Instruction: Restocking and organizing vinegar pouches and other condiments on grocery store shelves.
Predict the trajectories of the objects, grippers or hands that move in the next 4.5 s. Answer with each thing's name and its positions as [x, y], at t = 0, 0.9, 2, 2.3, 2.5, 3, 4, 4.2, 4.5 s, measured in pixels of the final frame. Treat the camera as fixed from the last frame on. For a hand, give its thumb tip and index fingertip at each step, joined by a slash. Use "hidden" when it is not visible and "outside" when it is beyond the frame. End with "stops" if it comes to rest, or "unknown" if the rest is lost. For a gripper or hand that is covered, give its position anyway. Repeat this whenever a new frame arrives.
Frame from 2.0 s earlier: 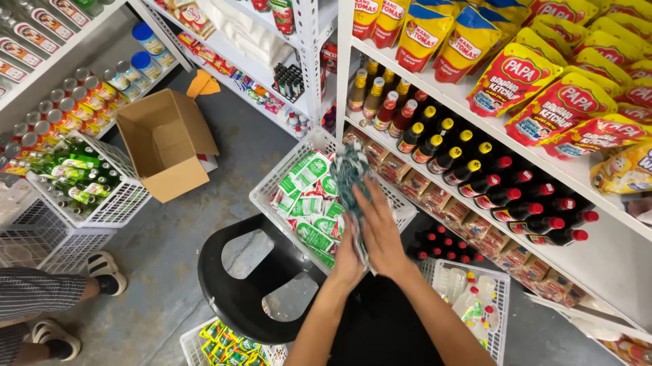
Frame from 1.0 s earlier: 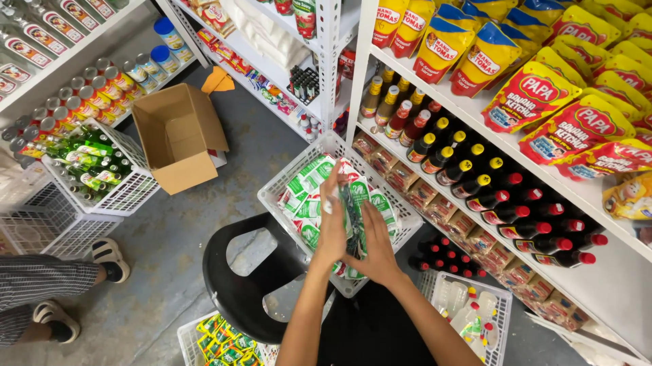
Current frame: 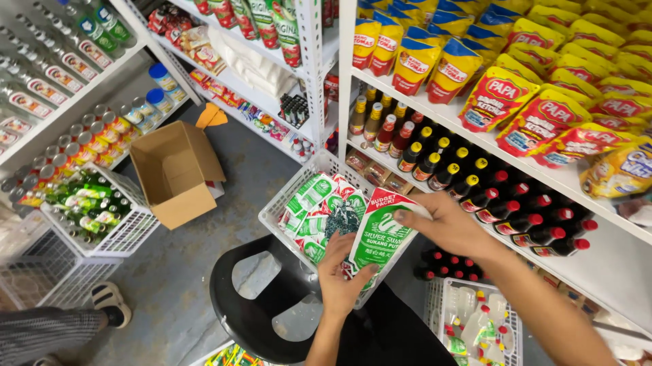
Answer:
green Silver Swan vinegar pouch: [382, 238] [500, 118] outside outside outside outside outside outside outside
left hand: [376, 266]/[366, 245] [466, 176]/[456, 143] outside outside outside outside outside outside outside
right hand: [396, 215]/[389, 219] [589, 54]/[554, 31] outside outside outside outside outside outside outside

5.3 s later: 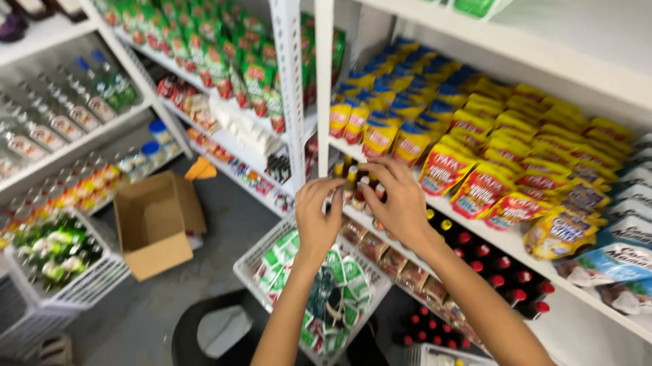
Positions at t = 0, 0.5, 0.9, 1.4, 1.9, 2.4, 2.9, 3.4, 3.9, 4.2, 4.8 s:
dark patterned cloth: [325, 293] [325, 293] [313, 282] [319, 281] [325, 285] [351, 272] [328, 249] [360, 303] [373, 305] [372, 278] [351, 309]
green Silver Swan vinegar pouch: hidden hidden hidden hidden hidden [328, 277] [326, 272] [324, 265] [347, 278] [354, 281] [319, 260]
left hand: [339, 193]/[341, 184] [292, 289]/[285, 273] [291, 312]/[286, 296] [295, 270]/[291, 254] [297, 257]/[292, 241] [320, 280]/[315, 271] [318, 271]/[331, 263] [305, 264]/[328, 250] [338, 272]/[317, 248] [369, 303]/[356, 258] [330, 265]/[310, 240]
right hand: [363, 185]/[364, 165] [321, 274]/[319, 256] [322, 306]/[316, 281] [322, 315]/[306, 283] [331, 305]/[322, 287] [360, 287]/[356, 270] [330, 282]/[326, 255] [362, 325]/[358, 296] [380, 308]/[362, 292] [380, 292]/[373, 280] [352, 310]/[346, 292]

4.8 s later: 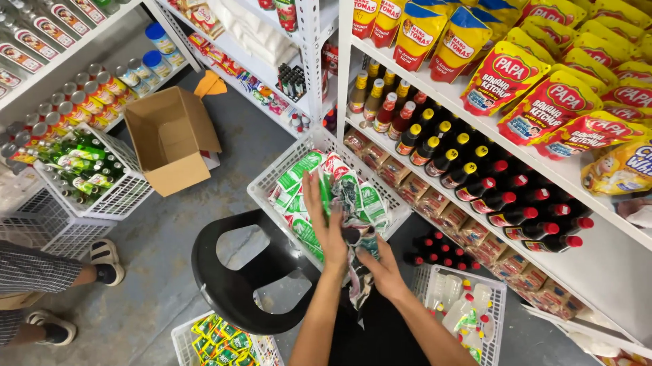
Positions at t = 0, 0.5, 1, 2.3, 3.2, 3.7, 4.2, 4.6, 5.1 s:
dark patterned cloth: [359, 249] [336, 231] [308, 209] hidden hidden hidden hidden hidden hidden
green Silver Swan vinegar pouch: [326, 195] [308, 202] [409, 204] hidden outside outside outside outside outside
left hand: [339, 202]/[317, 172] [324, 216]/[293, 197] [388, 229]/[383, 197] outside outside outside outside outside outside
right hand: [360, 250]/[355, 231] [333, 213]/[327, 179] [425, 191]/[416, 175] unknown

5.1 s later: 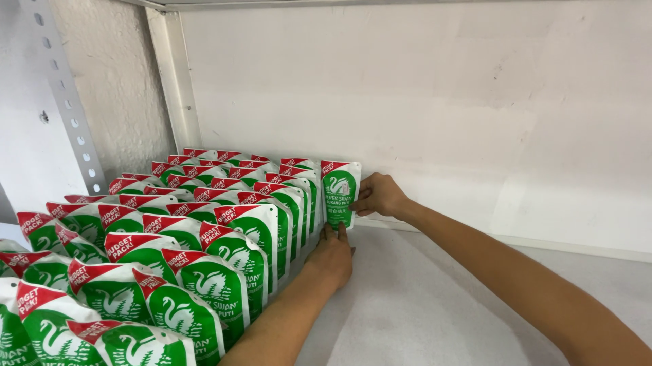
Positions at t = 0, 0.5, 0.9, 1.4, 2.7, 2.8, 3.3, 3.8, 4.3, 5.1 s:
left hand: [351, 250]/[337, 224] [350, 250]/[335, 224] [352, 250]/[337, 223] [352, 247]/[338, 221] [363, 299]/[365, 260] [361, 322]/[365, 274] outside outside outside outside
right hand: [352, 208]/[349, 200] [350, 213]/[346, 207] [354, 213]/[349, 207] [354, 212]/[349, 205] [394, 302]/[392, 273] [401, 328]/[393, 288] outside outside outside outside

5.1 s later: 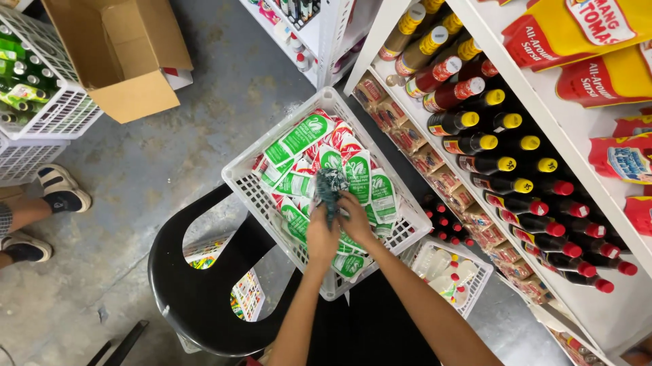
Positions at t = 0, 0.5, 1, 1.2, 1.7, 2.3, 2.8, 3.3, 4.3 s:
dark patterned cloth: [330, 191] [406, 243] [399, 247] [422, 239] [396, 196] [416, 234] [433, 242] [396, 275] [438, 336]
green Silver Swan vinegar pouch: [330, 163] [330, 163] [376, 170] [398, 181] [420, 209] [454, 253] hidden hidden hidden
left hand: [336, 216]/[325, 203] [343, 151]/[335, 136] [350, 161]/[348, 161] [355, 176]/[359, 177] [416, 242]/[419, 236] [437, 263]/[433, 272] [430, 251]/[424, 253] [402, 210]/[421, 156] [448, 257]/[453, 254]
right hand: [335, 217]/[334, 200] [389, 204]/[379, 197] [422, 208]/[410, 193] [427, 219]/[415, 200] [393, 214]/[407, 189] [417, 226]/[411, 217] [427, 257]/[424, 246] [399, 310]/[406, 281] [463, 316]/[468, 224]

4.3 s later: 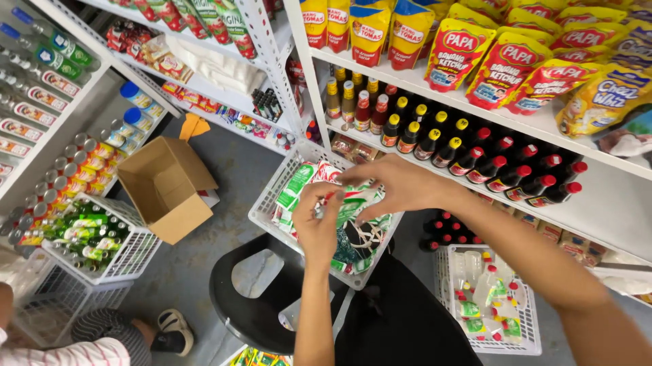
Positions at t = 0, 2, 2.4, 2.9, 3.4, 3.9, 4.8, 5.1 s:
green Silver Swan vinegar pouch: [351, 203] outside outside outside outside outside outside outside
left hand: [340, 194]/[339, 190] outside outside outside outside outside outside outside
right hand: [360, 220]/[340, 173] outside outside outside outside outside outside outside

